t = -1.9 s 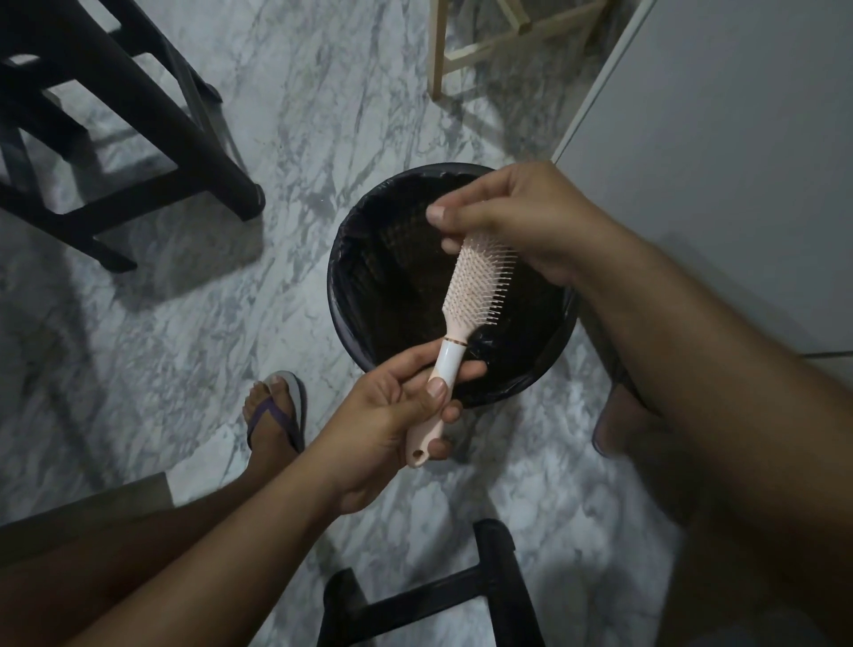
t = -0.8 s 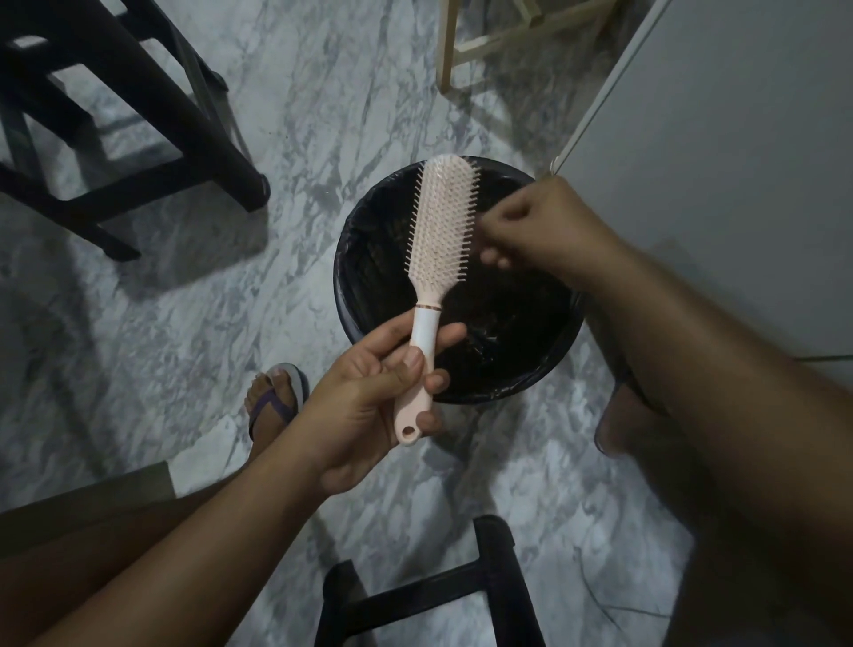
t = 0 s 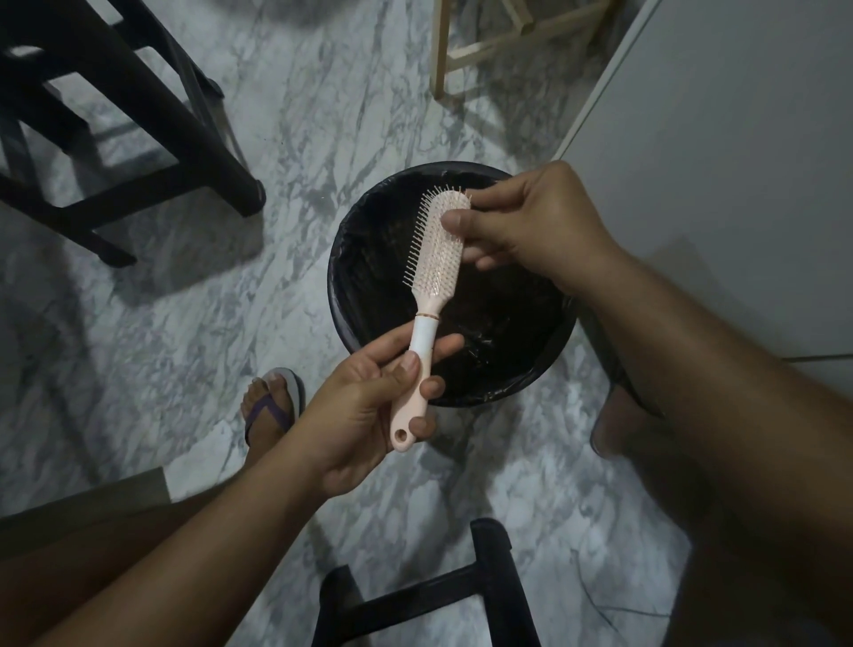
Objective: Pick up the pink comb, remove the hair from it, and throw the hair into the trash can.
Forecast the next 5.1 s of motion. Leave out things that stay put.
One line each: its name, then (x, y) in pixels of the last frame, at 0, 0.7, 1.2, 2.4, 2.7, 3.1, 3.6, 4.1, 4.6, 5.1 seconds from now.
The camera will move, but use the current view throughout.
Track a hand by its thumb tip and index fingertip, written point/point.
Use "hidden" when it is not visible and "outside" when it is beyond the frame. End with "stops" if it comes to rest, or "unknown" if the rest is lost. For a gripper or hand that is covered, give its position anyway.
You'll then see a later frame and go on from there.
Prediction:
pink hairbrush: (428, 313) (401, 289) (411, 303) (417, 303) (415, 296) (417, 314) (415, 309) (428, 318) (424, 318) (434, 326)
left hand: (423, 363)/(446, 325) (404, 339)/(423, 302) (413, 348)/(429, 314) (422, 350)/(436, 313) (420, 346)/(437, 307) (424, 356)/(438, 320) (418, 355)/(428, 317) (430, 362)/(447, 329) (426, 362)/(445, 326) (432, 369)/(451, 334)
right hand: (446, 220)/(456, 209) (462, 298)/(454, 269) (474, 205)/(467, 194) (422, 255)/(434, 278) (470, 181)/(466, 220) (424, 274)/(426, 253) (415, 263)/(426, 254) (457, 221)/(456, 215) (485, 178)/(481, 189) (511, 161)/(499, 159)

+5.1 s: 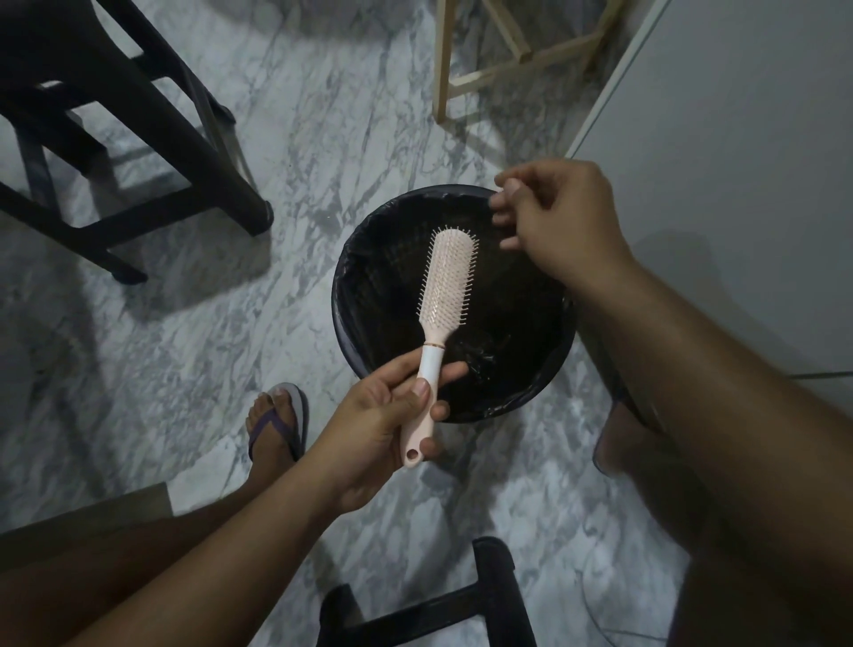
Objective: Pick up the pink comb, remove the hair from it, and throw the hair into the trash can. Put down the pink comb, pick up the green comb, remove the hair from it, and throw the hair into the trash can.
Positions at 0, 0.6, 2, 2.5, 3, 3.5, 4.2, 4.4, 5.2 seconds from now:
left hand: (431, 386)/(449, 351) (433, 389)/(450, 353) outside unknown
right hand: (505, 187)/(494, 185) (516, 179)/(504, 175) outside unknown

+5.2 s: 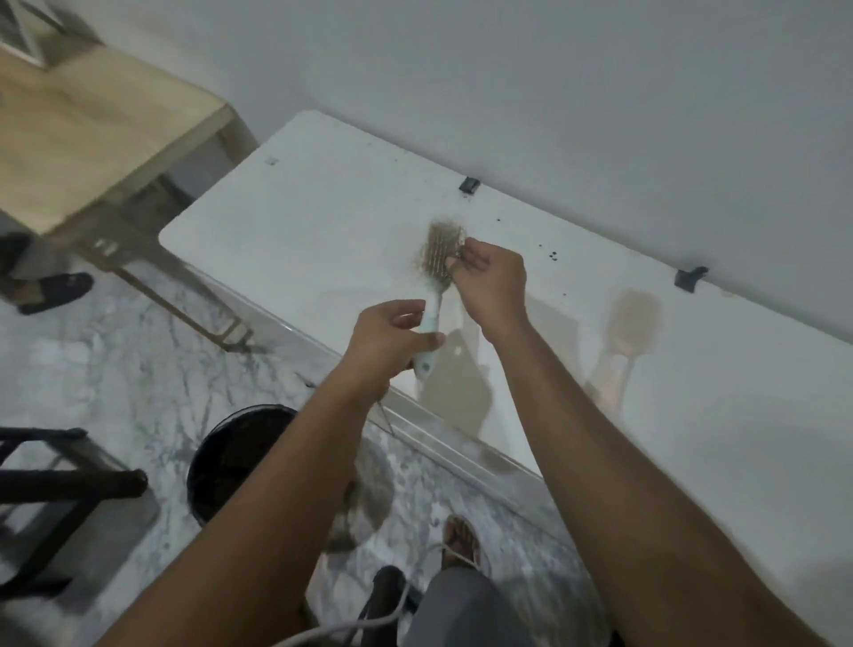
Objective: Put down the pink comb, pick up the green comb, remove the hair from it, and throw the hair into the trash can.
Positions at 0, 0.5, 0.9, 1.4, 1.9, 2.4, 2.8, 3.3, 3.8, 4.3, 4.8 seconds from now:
mint green hairbrush: (435, 296) (182, 409) (208, 505) (218, 521) (237, 509) (239, 511) (233, 511) (231, 519) (218, 516) (224, 510) (185, 504)
left hand: (442, 340)/(427, 313) (171, 458)/(170, 436) (204, 541)/(199, 526) (217, 558)/(213, 542) (233, 524)/(229, 510) (232, 528)/(231, 512) (230, 526)/(226, 510) (228, 530)/(226, 517) (217, 530)/(214, 517) (222, 525)/(218, 510) (190, 525)/(188, 507)
right hand: (451, 263)/(464, 244) (177, 384)/(178, 353) (196, 484)/(198, 456) (205, 525)/(210, 493) (242, 481)/(242, 481) (258, 457)/(253, 461) (231, 492)/(225, 450) (193, 466)/(196, 471) (283, 476)/(292, 463) (221, 497)/(220, 467) (289, 487)/(291, 488)

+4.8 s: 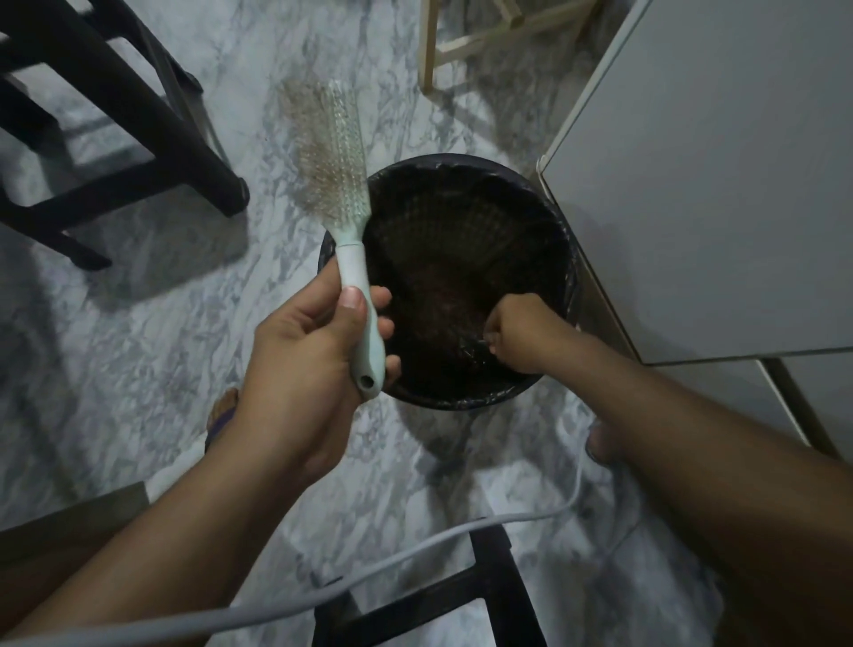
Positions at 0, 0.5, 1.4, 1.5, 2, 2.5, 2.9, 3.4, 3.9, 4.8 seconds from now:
mint green hairbrush: (349, 243) (395, 298) (419, 334) (408, 327) (397, 304) (403, 300) (408, 300) (367, 309) (365, 280) (331, 243)
left hand: (358, 291)/(365, 250) (398, 333)/(402, 292) (423, 365)/(429, 331) (413, 356)/(416, 322) (402, 337)/(401, 301) (404, 336)/(407, 297) (411, 336)/(415, 297) (377, 337)/(376, 306) (373, 317)/(369, 278) (343, 294)/(341, 245)
right hand: (491, 342)/(490, 346) (487, 248)/(466, 238) (571, 17)/(559, 37) (623, 11)/(615, 41) (528, 275)/(488, 217) (433, 238)/(430, 268) (479, 182)/(470, 217) (644, 65)/(598, 103) (553, 254)/(500, 209) (480, 283)/(486, 311)

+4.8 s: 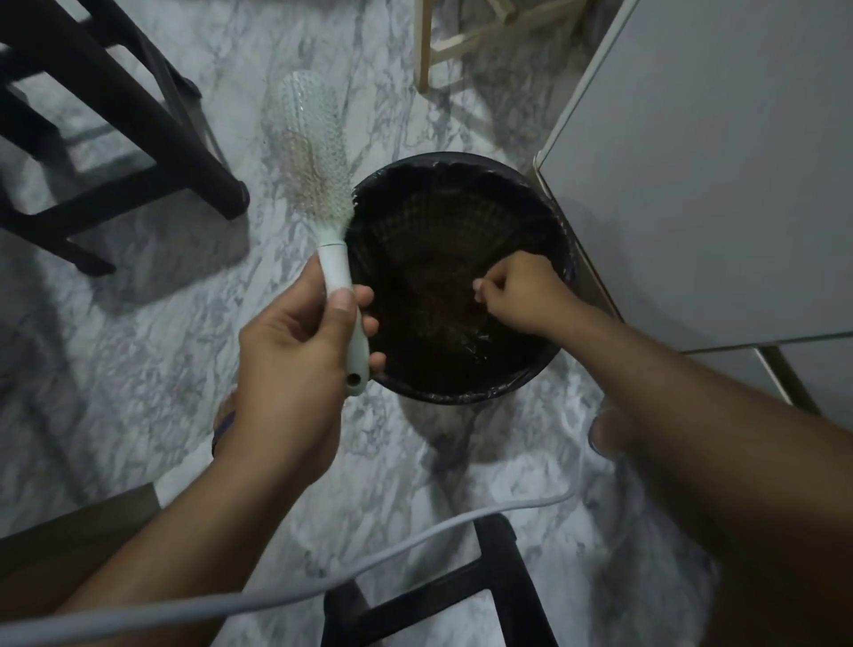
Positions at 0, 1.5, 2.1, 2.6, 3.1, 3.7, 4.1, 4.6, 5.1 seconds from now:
mint green hairbrush: (332, 243) (405, 320) (396, 302) (399, 297) (387, 316) (402, 305) (415, 331) (391, 309) (402, 308)
left hand: (346, 292)/(342, 245) (415, 351)/(420, 311) (406, 338)/(405, 296) (406, 333)/(408, 290) (401, 344)/(402, 308) (412, 341)/(410, 296) (423, 365)/(418, 322) (404, 342)/(404, 302) (411, 344)/(413, 302)
right hand: (479, 279)/(486, 306) (533, 23)/(521, 46) (524, 258)/(505, 219) (436, 237)/(445, 269) (485, 122)/(479, 174) (472, 218)/(461, 169) (423, 255)/(436, 259) (481, 302)/(482, 296) (438, 205)/(442, 194)

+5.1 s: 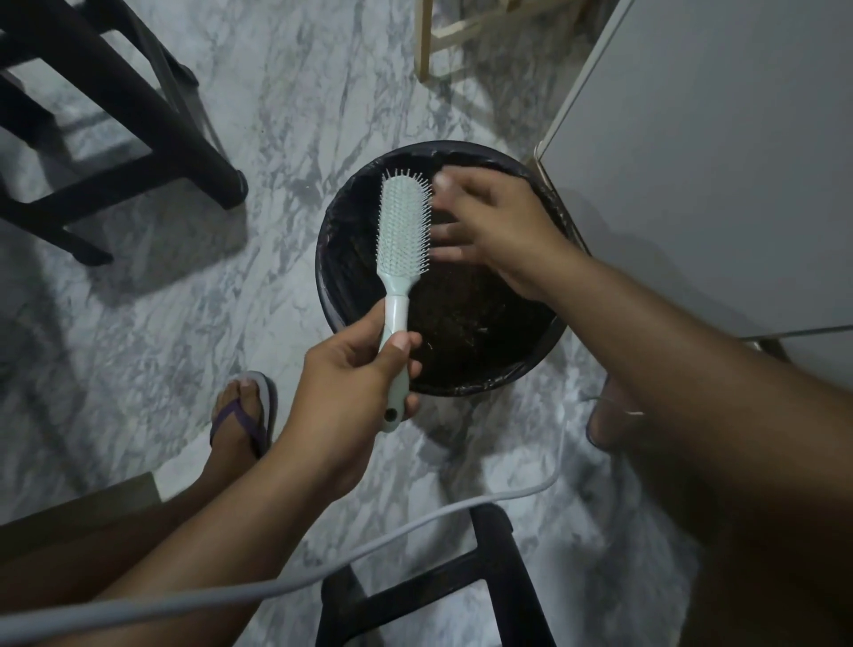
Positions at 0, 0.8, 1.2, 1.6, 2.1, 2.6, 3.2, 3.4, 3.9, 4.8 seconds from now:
mint green hairbrush: (397, 297) (422, 318) (430, 336) (418, 335) (425, 326) (397, 290) (433, 316) (429, 319) (413, 301) (410, 303)
left hand: (406, 334)/(408, 292) (426, 359)/(426, 313) (430, 381)/(425, 333) (424, 376)/(420, 331) (424, 368)/(431, 328) (405, 341)/(413, 297) (441, 371)/(443, 319) (436, 373)/(438, 322) (421, 346)/(425, 301) (420, 346)/(419, 302)
right hand: (435, 193)/(440, 182) (508, 96)/(507, 129) (424, 236)/(427, 228) (390, 284)/(411, 233) (490, 152)/(479, 182) (453, 247)/(449, 250) (481, 137)/(480, 143) (523, 112)/(524, 122) (419, 271)/(417, 181) (422, 238)/(415, 233)

